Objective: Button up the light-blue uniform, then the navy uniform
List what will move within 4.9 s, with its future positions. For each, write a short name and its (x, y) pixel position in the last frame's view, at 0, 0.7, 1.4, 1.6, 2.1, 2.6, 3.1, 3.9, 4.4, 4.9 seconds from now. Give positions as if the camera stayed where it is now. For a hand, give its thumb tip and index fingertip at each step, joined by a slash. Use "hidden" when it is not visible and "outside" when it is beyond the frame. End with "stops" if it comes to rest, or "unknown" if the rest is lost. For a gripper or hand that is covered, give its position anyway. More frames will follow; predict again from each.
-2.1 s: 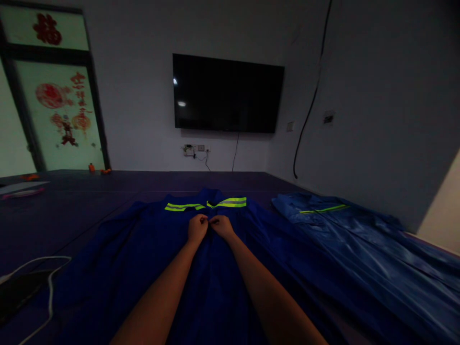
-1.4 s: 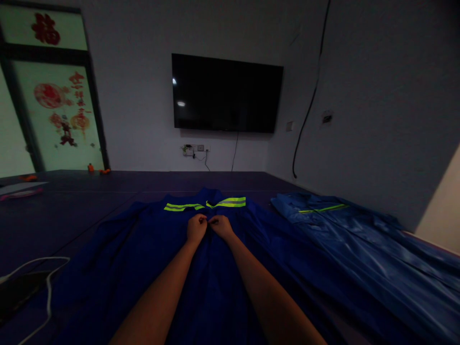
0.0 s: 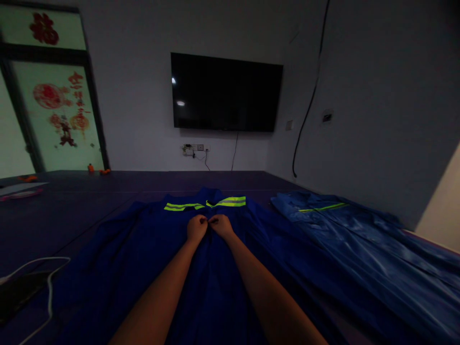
left hand: (205, 222)/(208, 221) (205, 221)/(208, 221) (207, 217)/(207, 224) (205, 213)/(207, 222) (203, 212)/(208, 221) (204, 213)/(207, 222) (204, 213)/(207, 222) (205, 218)/(207, 221) stops

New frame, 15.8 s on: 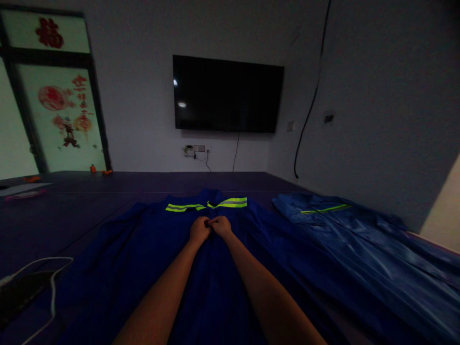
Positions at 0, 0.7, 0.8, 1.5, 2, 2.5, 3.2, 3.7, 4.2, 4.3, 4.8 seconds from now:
navy uniform jacket with reflective stripes: (211, 262) (211, 261) (211, 261) (211, 262) (211, 262) (211, 262) (212, 266) (209, 277) (210, 278) stops
left hand: (209, 228)/(211, 224) (207, 227)/(212, 223) (208, 227)/(212, 224) (208, 226)/(212, 224) (207, 225)/(212, 223) (207, 224)/(211, 222) (203, 229)/(210, 222) (207, 248)/(208, 240) (205, 254)/(211, 250) (205, 254)/(214, 251) (209, 260)/(224, 253)
right hand: (211, 224)/(207, 225) (211, 223)/(209, 224) (211, 223)/(209, 224) (211, 223)/(208, 224) (211, 223)/(209, 224) (211, 222)/(209, 224) (214, 226)/(208, 223) (216, 252)/(209, 239) (216, 252)/(214, 249) (215, 253)/(213, 250) (214, 254)/(216, 255)

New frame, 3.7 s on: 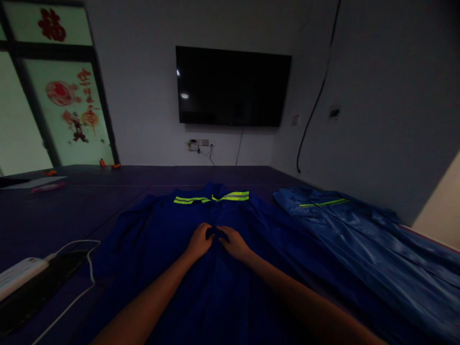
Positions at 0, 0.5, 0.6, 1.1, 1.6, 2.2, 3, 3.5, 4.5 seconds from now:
left hand: (212, 236)/(214, 229) (211, 240)/(217, 237) (212, 240)/(219, 238) (215, 245)/(228, 240) (218, 241)/(219, 240) (216, 240)/(218, 241) (215, 239)/(217, 240) (213, 241)/(217, 241) (215, 237)/(219, 230)
right hand: (220, 239)/(215, 228) (221, 239)/(219, 236) (220, 240)/(219, 237) (219, 240)/(221, 241) (226, 240)/(222, 240) (222, 242)/(220, 244) (222, 242)/(219, 243) (222, 240)/(217, 242) (223, 238)/(218, 239)

